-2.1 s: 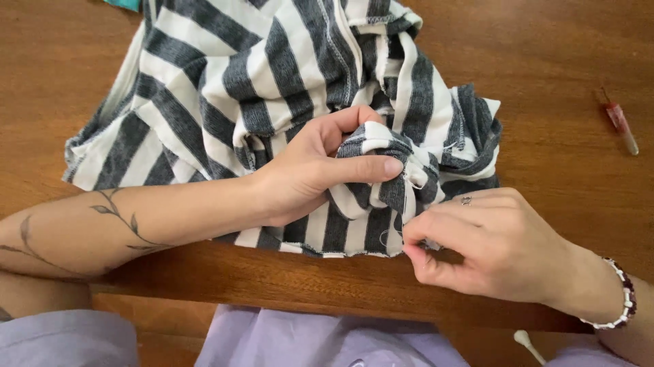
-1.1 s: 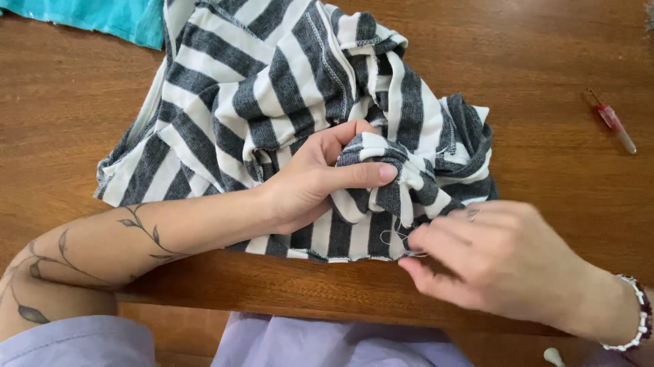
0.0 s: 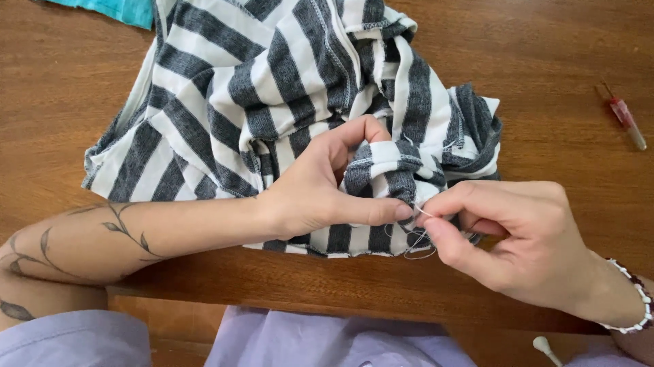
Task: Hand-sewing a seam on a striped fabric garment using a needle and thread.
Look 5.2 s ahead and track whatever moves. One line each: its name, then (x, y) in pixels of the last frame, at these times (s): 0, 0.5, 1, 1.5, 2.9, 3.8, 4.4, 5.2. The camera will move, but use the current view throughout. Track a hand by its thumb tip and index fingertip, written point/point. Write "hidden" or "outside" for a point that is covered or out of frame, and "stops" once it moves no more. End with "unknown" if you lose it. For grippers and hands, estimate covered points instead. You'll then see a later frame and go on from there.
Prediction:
sewing needle with white thread: (423, 213) (415, 226) (436, 252) hidden (395, 253) (455, 147) (456, 150) (493, 188)
left hand: (407, 213)/(377, 168) (407, 221)/(369, 169) (408, 221)/(370, 164) (403, 209)/(368, 161) (403, 195)/(367, 163) (395, 160)/(416, 171) (385, 167)/(416, 210) (403, 251)/(424, 220)
right hand: (426, 219)/(426, 226) (423, 234)/(425, 245) (418, 230)/(421, 235) (421, 227)/(425, 244) (413, 248)/(411, 261) (466, 153)/(468, 138) (460, 164)/(460, 142) (498, 167)/(525, 135)

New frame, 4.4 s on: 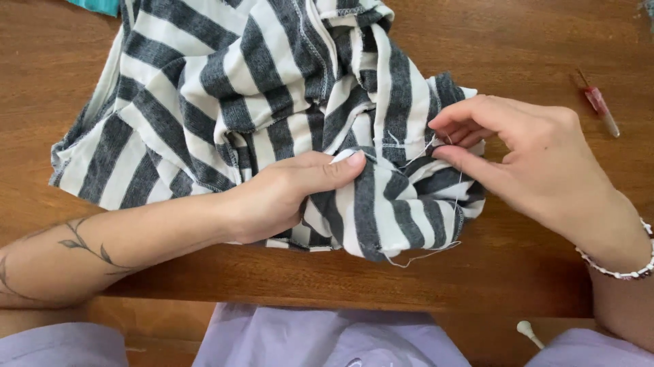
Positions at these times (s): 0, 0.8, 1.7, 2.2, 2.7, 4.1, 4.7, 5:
grey and white striped garment: (276, 117) (272, 123) (280, 99) (280, 98) (281, 99) stops
sewing needle with white thread: (432, 141) (466, 178) (421, 207) stops
left hand: (359, 159)/(393, 201) (377, 243)/(399, 212) (388, 209)/(394, 181) (385, 206)/(392, 176) (385, 211)/(393, 176) (384, 212)/(390, 170) (381, 215)/(397, 170) (384, 211)/(391, 188)
right hand: (436, 155)/(436, 132) (470, 157)/(496, 124) (454, 189)/(434, 192) (435, 180)/(421, 194) (439, 193)/(430, 198) (443, 201)/(467, 191) (433, 198)/(454, 186) (433, 196)/(452, 185)

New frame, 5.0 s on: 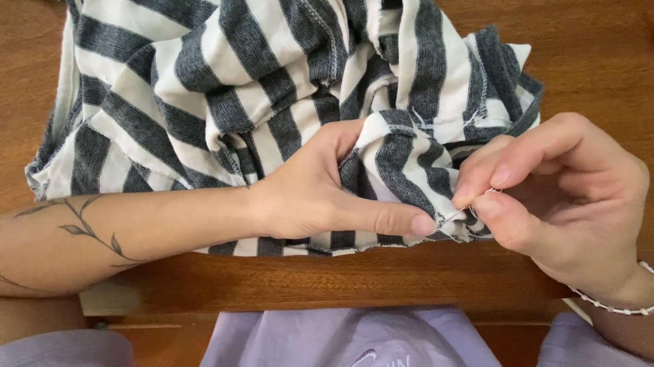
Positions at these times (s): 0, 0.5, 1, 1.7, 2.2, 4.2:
sewing needle with white thread: (468, 207) (458, 202) (453, 192) (441, 197) (441, 198) (625, 110)
left hand: (424, 232)/(428, 198) (425, 219)/(435, 182) (419, 219)/(431, 169) (419, 211)/(419, 178) (418, 219)/(422, 176) (423, 199)/(422, 169)
right hand: (477, 194)/(502, 180) (468, 190)/(482, 176) (470, 170)/(471, 161) (455, 171)/(450, 169) (453, 173)/(447, 170) outside/(646, 39)

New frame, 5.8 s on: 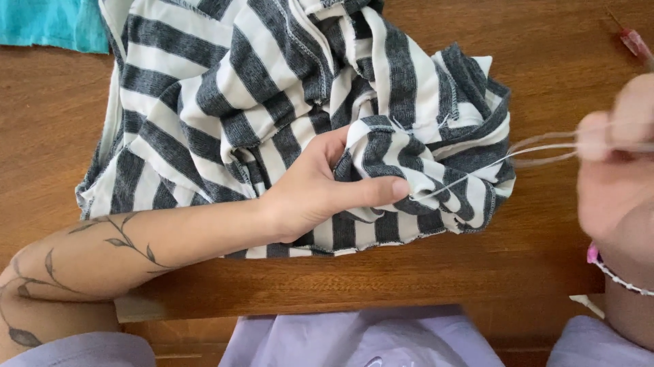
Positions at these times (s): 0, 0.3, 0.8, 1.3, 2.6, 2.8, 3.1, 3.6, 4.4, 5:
grey and white striped garment: (288, 117) (286, 118) (288, 117) (282, 112) (278, 113) (276, 113) (278, 114) (275, 114) stops
sewing needle with white thread: (577, 146) (528, 142) (419, 207) (405, 220) (483, 127) (476, 135) (452, 118) (505, 134) (457, 198) (452, 203)
left hand: (402, 193)/(399, 172) (404, 196)/(403, 163) (405, 193)/(401, 160) (409, 201)/(402, 171) (411, 213)/(426, 169) (412, 213)/(426, 168) (412, 213)/(429, 167) (408, 224)/(417, 182) (405, 221)/(401, 185) (403, 218)/(401, 178)
right hand: outside (534, 134)/(542, 114) (417, 213)/(430, 203) (409, 221)/(413, 224) (501, 126)/(529, 122) (484, 125)/(494, 130) (475, 110)/(464, 111) (541, 125)/(500, 140) (499, 170)/(451, 197) (509, 183)/(449, 198)

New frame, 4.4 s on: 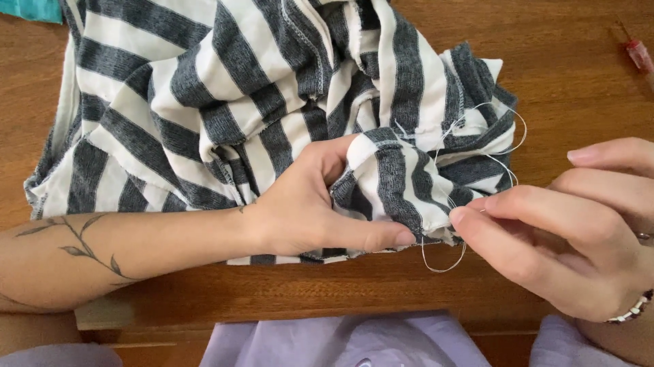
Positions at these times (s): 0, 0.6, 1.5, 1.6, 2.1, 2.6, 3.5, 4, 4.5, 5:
sewing needle with white thread: (462, 214) (456, 219) (446, 223) (446, 223) (443, 220) (442, 219) (421, 229) (417, 230) (418, 233) (403, 227)
left hand: (408, 240)/(405, 199) (406, 237)/(405, 192) (406, 236)/(404, 188) (405, 234)/(400, 192) (405, 232)/(401, 187) (405, 233)/(405, 184) (403, 240)/(404, 194) (405, 232)/(397, 197) (407, 231)/(415, 175) (410, 207)/(400, 179)
right hand: (509, 188)/(455, 213) (518, 203)/(452, 214) (508, 228)/(446, 220) (513, 215)/(447, 216) (506, 203)/(447, 213) (483, 191)/(445, 210) (466, 193)/(425, 212) (450, 186)/(425, 209) (449, 248)/(426, 229) (399, 232)/(402, 237)

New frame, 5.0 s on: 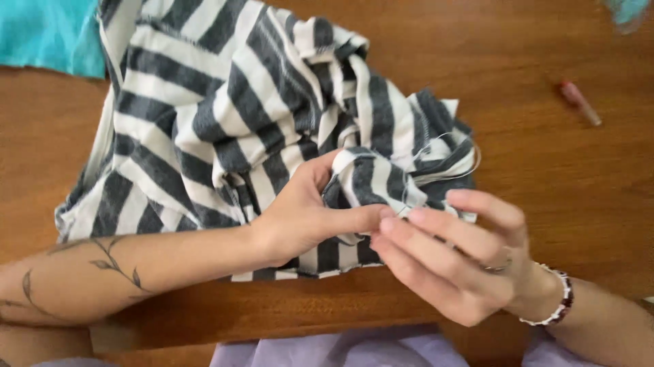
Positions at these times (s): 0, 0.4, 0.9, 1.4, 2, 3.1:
grey and white striped garment: (266, 141) (272, 142) (277, 141) stops
sewing needle with white thread: (382, 229) (395, 233) (576, 191) (546, 156) (414, 221) (577, 199)
left hand: (387, 214)/(379, 192) (392, 209)/(383, 186) (393, 203)/(386, 182) (391, 215)/(379, 203) (392, 214)/(382, 202) (396, 230)/(404, 200)
right hand: (378, 234)/(382, 238) (386, 259)/(389, 262) (575, 224)/(625, 223) (537, 156)/(523, 186) (421, 218)/(419, 213) (606, 205)/(617, 232)

